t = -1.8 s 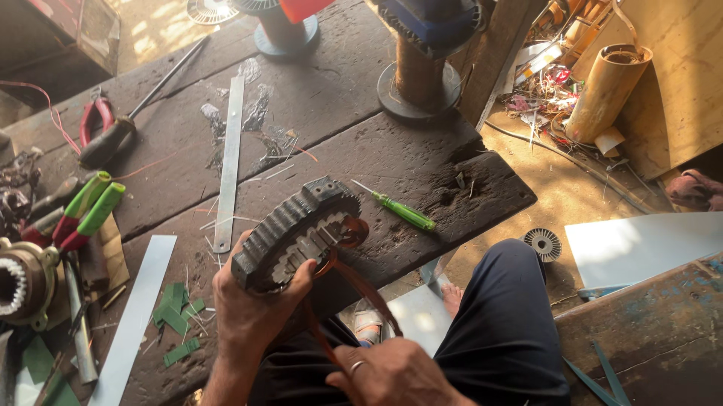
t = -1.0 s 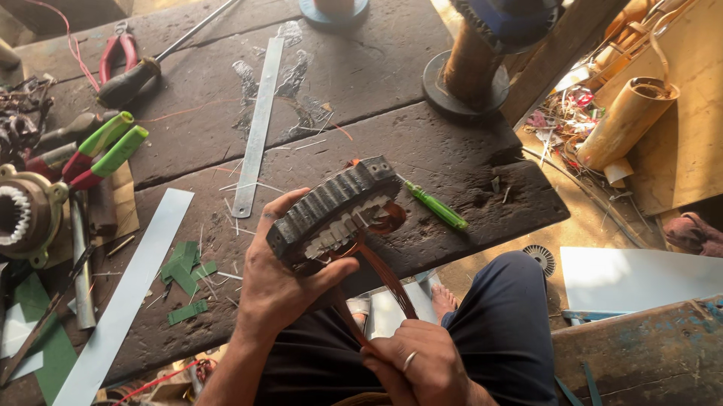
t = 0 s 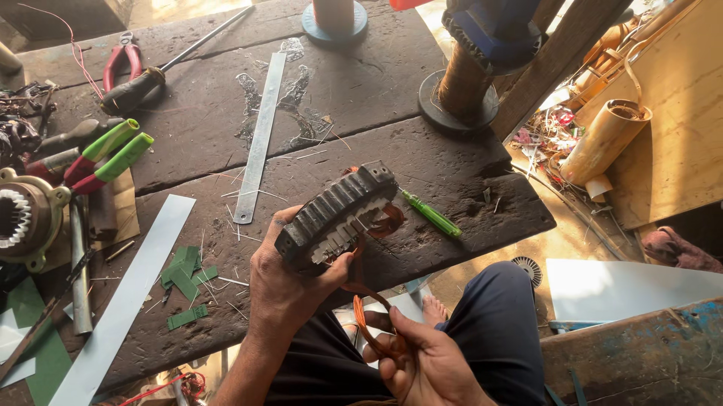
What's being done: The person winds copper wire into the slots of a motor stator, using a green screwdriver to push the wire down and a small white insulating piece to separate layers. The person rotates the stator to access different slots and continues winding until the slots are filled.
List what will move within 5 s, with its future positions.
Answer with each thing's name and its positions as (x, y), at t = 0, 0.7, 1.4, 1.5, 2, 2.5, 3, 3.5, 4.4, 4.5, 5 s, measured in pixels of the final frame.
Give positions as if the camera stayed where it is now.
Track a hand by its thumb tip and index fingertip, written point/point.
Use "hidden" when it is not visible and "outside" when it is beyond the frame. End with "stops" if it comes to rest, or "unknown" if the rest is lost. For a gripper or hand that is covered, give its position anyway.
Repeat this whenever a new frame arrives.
copper wire coil: (373, 315) (392, 308) (391, 310) (392, 310) (382, 314) (384, 314) (387, 310) (388, 310) (376, 318) (378, 319) (385, 311)
small green screwdriver: (427, 212) (420, 209) (417, 282) (416, 280) (399, 268) (395, 265) (401, 267) (402, 267) (387, 255) (385, 253) (381, 256)
left hand: (352, 259)/(321, 215) (359, 286)/(339, 219) (350, 265)/(338, 223) (351, 264)/(337, 220) (350, 263)/(338, 217) (347, 265)/(336, 220) (350, 259)/(338, 219) (349, 258)/(337, 219) stops
right hand: (406, 310)/(377, 318) (420, 217)/(423, 192) (417, 287)/(406, 261) (410, 286)/(397, 256) (400, 295)/(385, 253) (404, 289)/(389, 254) (407, 290)/(391, 255) (405, 289)/(390, 253) (385, 282)/(370, 235) (380, 285)/(367, 235) (377, 269)/(370, 241)

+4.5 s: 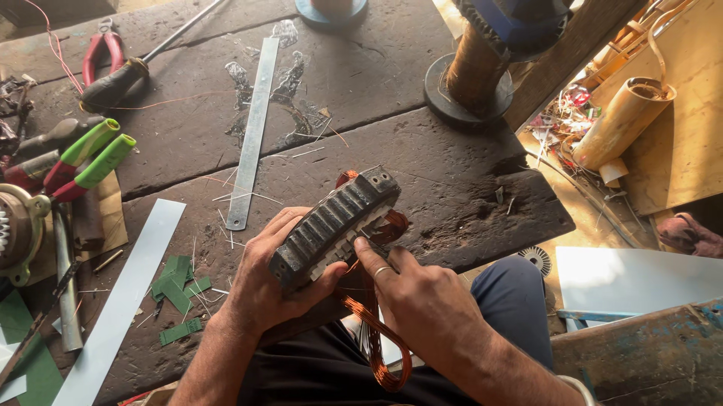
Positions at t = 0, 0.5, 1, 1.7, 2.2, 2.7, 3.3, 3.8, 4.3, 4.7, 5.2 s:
copper wire coil: (376, 329) (384, 320) (383, 325) (391, 331) (389, 323) (386, 325) (383, 326) (388, 326) (384, 317) (388, 322) (391, 315)
small green screwdriver: (383, 255) (378, 260) (370, 244) (389, 260) (402, 267) (380, 254) (411, 265) (458, 197) (446, 195) stops
left hand: (342, 270)/(334, 230) (339, 268)/(331, 229) (342, 266)/(335, 229) (347, 274)/(339, 232) (344, 269)/(334, 225) (342, 269)/(334, 235) (337, 268)/(330, 230) (344, 269)/(331, 229) (358, 273)/(311, 230) (347, 263)/(317, 238) (344, 258)/(316, 235)
right hand: (379, 290)/(363, 238) (374, 275)/(366, 245) (369, 274)/(369, 241) (386, 285)/(380, 261) (403, 287)/(392, 273) (387, 270)/(385, 259) (400, 278)/(387, 259) (455, 207)/(467, 179) (405, 297)/(387, 306) (407, 330)/(411, 282) (421, 341)/(380, 314)

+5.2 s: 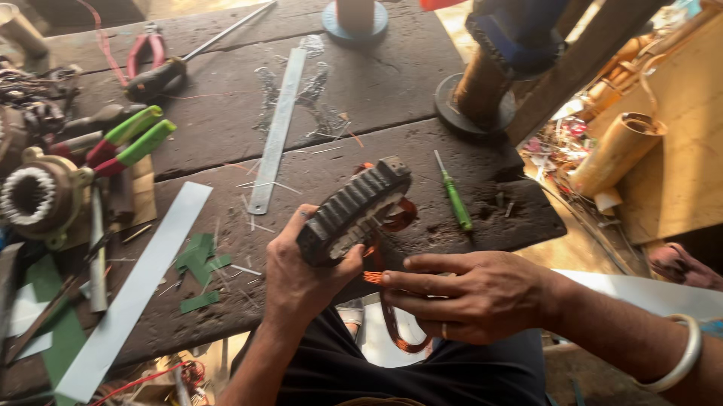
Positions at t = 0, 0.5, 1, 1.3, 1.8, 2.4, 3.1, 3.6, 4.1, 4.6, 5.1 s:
dark ribbed motor stator: (354, 211) (350, 212) (359, 210) (359, 211) (358, 217) (346, 224) (344, 221) (341, 224) (342, 224) (342, 227) (336, 234)
copper wire coil: (401, 302) (381, 266) (384, 256) (375, 256) (385, 255) (382, 250) (376, 244) (378, 246) (371, 254) (380, 249) (376, 244)
left hand: (360, 246)/(336, 223) (362, 263)/(333, 206) (348, 225)/(368, 224) (346, 226)/(366, 241) (363, 234)/(371, 242) (336, 235)/(355, 215) (343, 230)/(348, 208) (343, 232)/(352, 209) (347, 238)/(356, 220) (347, 236)/(351, 213) (328, 246)/(341, 213)
right hand: (428, 328)/(391, 300) (400, 262)/(386, 268) (383, 241)/(381, 254) (388, 245)/(382, 248) (406, 231)/(407, 230) (397, 228)/(397, 227) (392, 243)/(395, 231) (390, 242)/(384, 216) (391, 255)/(371, 221) (385, 240)/(385, 226) (379, 237)/(390, 227)

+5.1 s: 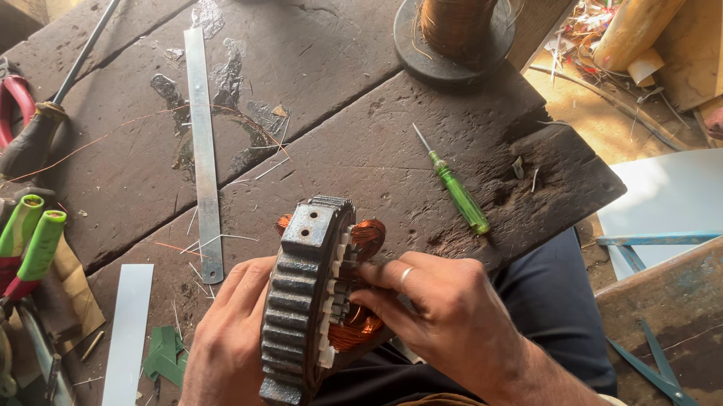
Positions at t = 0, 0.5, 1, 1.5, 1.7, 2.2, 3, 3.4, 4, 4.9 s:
dark ribbed motor stator: (306, 299) (322, 281) (320, 283) (314, 273) (309, 267) (309, 256) (313, 264) (308, 267) (306, 261) (305, 267)
copper wire coil: (356, 314) (363, 311) (361, 311) (360, 306) (355, 302) (346, 287) (346, 300) stops
left hand: (301, 316)/(304, 270) (313, 312)/(323, 295) (319, 312)/(330, 282) (305, 302)/(316, 293) (304, 294)/(312, 278) (302, 276)/(303, 267) (304, 276)/(307, 248) (307, 273)/(306, 250) (307, 296)/(315, 264) (302, 296)/(311, 272)
right hand: (358, 301)/(369, 279) (367, 301)/(368, 279) (389, 290)/(363, 286) (376, 279)/(375, 274) (363, 285)/(366, 280) (359, 280)/(363, 272) (364, 281)/(360, 269) (366, 279)/(363, 272) (365, 276)/(359, 263) (361, 277)/(363, 271)

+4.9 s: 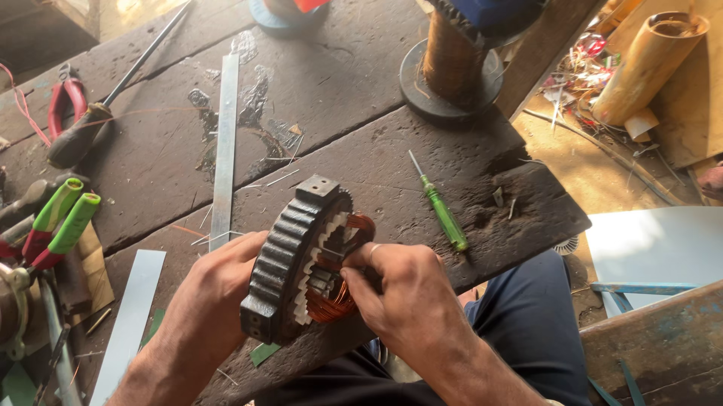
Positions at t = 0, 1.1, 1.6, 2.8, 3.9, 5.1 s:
dark ribbed motor stator: (296, 261) (296, 277) (294, 277) (299, 256) (295, 254) (292, 254)
copper wire coil: (330, 292) (339, 301) (339, 305) (338, 298) (337, 285) (337, 281)
small green screwdriver: (442, 210) (396, 279) (369, 272) (362, 280) (436, 215) (454, 218)
left hand: (291, 287)/(301, 265) (295, 280)/(294, 252) (294, 282)/(293, 258) (300, 283)/(295, 252) (296, 277)/(294, 248) (298, 270)/(300, 239)
right hand: (346, 274)/(349, 269) (394, 298)/(369, 257) (363, 300)/(349, 266) (381, 312)/(356, 268) (417, 251)/(421, 228) (345, 251)/(354, 248)

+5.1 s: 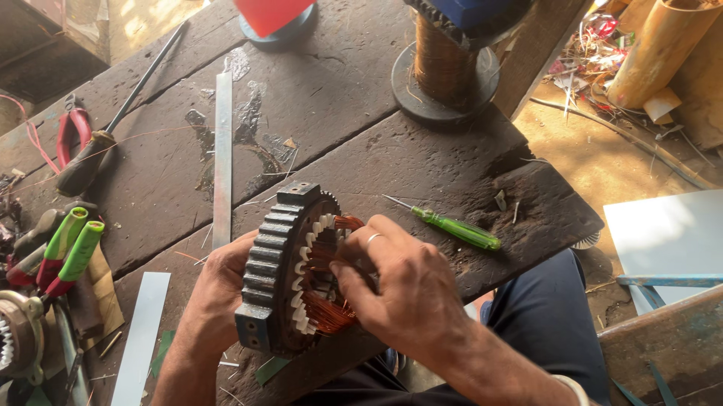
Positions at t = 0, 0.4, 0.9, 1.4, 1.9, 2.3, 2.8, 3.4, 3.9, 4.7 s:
right hand: (337, 267)/(347, 262) (335, 278)/(326, 264) (346, 301)/(336, 275) (339, 287)/(342, 283) (351, 288)/(352, 284) (341, 328)/(348, 296) (341, 332)/(347, 284) (350, 329)/(369, 302) (352, 331)/(343, 282) (341, 280)/(342, 272)

